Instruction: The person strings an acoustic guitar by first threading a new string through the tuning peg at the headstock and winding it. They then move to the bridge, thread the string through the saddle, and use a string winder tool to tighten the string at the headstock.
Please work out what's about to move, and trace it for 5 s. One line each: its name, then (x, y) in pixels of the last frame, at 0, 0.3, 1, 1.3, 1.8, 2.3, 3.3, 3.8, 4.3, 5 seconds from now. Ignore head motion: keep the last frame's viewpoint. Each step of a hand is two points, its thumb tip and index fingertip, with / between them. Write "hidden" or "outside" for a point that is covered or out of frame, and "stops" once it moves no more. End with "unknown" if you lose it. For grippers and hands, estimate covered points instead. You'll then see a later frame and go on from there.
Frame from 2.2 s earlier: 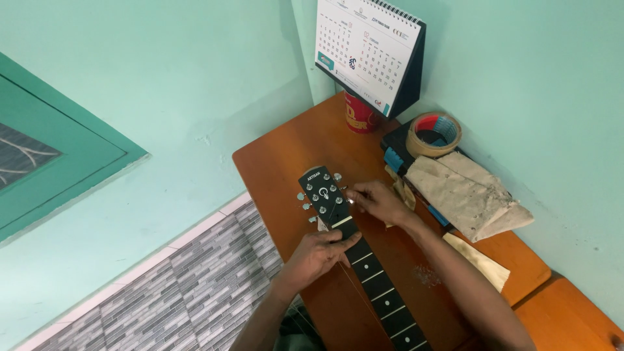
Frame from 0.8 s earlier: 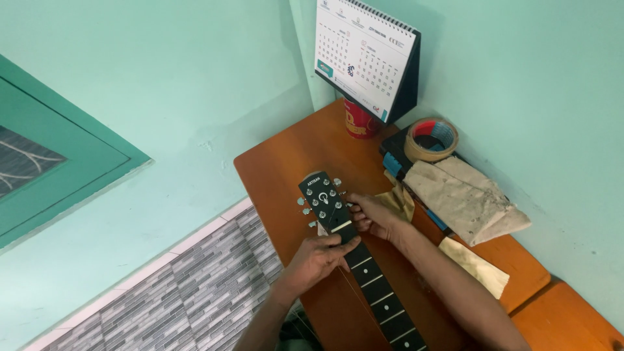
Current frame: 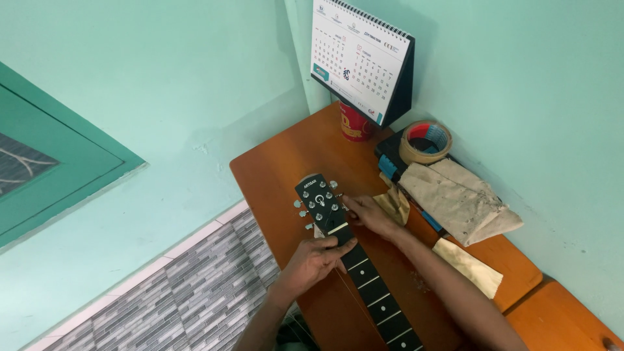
right hand: (342, 196)/(357, 213) (344, 195)/(340, 210) (341, 197)/(353, 211) (342, 201)/(355, 214) (359, 211)/(341, 204) (341, 198)/(361, 208) (342, 198)/(357, 207) (350, 204)/(343, 203) (343, 196)/(358, 209) (343, 198)/(350, 213)

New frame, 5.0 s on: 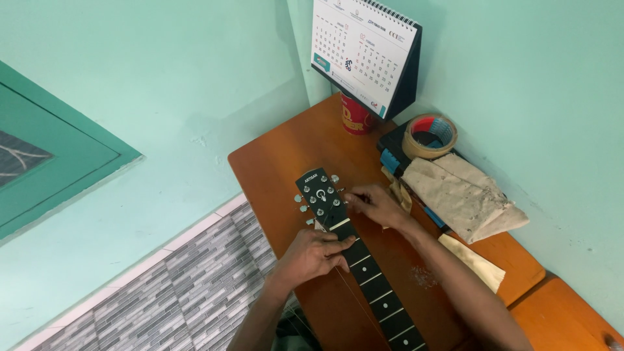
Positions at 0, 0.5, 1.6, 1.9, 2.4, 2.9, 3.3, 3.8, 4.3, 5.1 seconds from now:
right hand: (344, 193)/(352, 209) (343, 199)/(343, 202) (344, 201)/(347, 200) (344, 191)/(355, 209) (344, 197)/(357, 208) (343, 189)/(344, 203) (345, 197)/(344, 196) (346, 194)/(347, 210) (349, 200)/(347, 198) (348, 195)/(354, 207)

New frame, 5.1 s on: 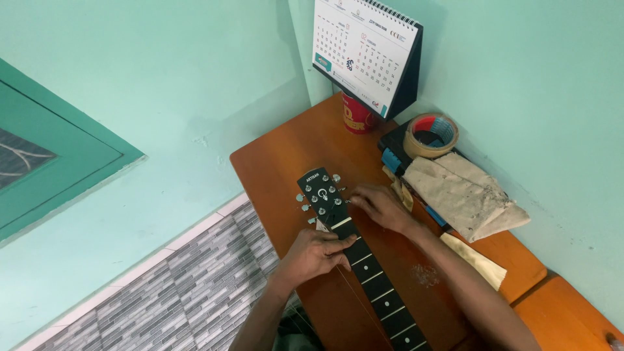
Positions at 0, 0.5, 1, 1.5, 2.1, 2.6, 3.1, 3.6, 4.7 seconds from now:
right hand: (349, 195)/(355, 206) (345, 191)/(349, 205) (348, 195)/(346, 199) (345, 193)/(360, 202) (350, 194)/(353, 202) (346, 186)/(346, 200) (346, 189)/(356, 205) (348, 199)/(346, 197) (351, 196)/(342, 197)

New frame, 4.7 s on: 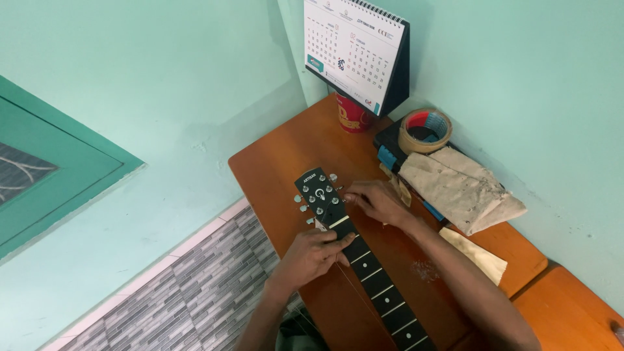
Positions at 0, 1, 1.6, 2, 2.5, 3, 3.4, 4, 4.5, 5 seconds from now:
left hand: (340, 249)/(358, 237) (334, 248)/(358, 232) (332, 252)/(353, 245) (333, 244)/(346, 242) (330, 243)/(336, 256) (330, 244)/(335, 223) (336, 243)/(337, 226) stops
right hand: (348, 195)/(340, 196) (349, 202)/(340, 195) (344, 190)/(354, 212) (348, 201)/(347, 197) (345, 188)/(340, 200) (344, 194)/(354, 206) (346, 199)/(340, 198) (345, 194)/(352, 208) (353, 204)/(343, 193) (343, 191)/(356, 201)

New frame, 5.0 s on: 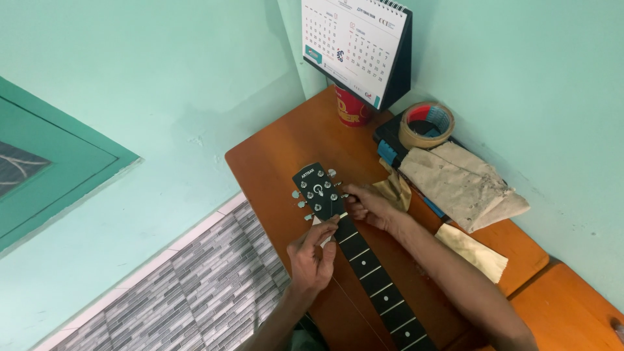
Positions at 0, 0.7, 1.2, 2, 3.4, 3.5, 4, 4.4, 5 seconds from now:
left hand: (334, 242)/(335, 225) (336, 241)/(336, 226) (335, 240)/(337, 225) (335, 241)/(336, 225) (334, 241)/(332, 225) (335, 240)/(332, 225) (344, 252)/(325, 234) (349, 247)/(329, 251) (341, 240)/(328, 254)
right hand: (341, 187)/(355, 198) (343, 188)/(352, 205) (349, 198)/(343, 190) (347, 201)/(340, 190) (342, 188)/(354, 203) (340, 190)/(353, 197) (347, 201)/(338, 192) (344, 185)/(347, 200) (344, 195)/(339, 195)

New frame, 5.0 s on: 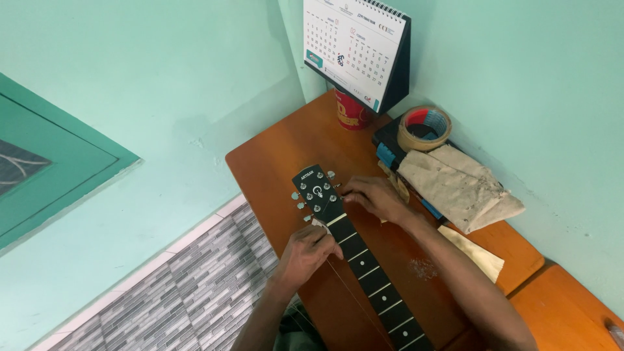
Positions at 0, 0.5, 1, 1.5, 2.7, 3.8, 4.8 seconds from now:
right hand: (343, 197)/(338, 196) (340, 184)/(340, 200) (347, 193)/(344, 198) (343, 191)/(341, 190) (339, 199)/(338, 196) (334, 200)/(338, 199) (335, 204)/(341, 202)

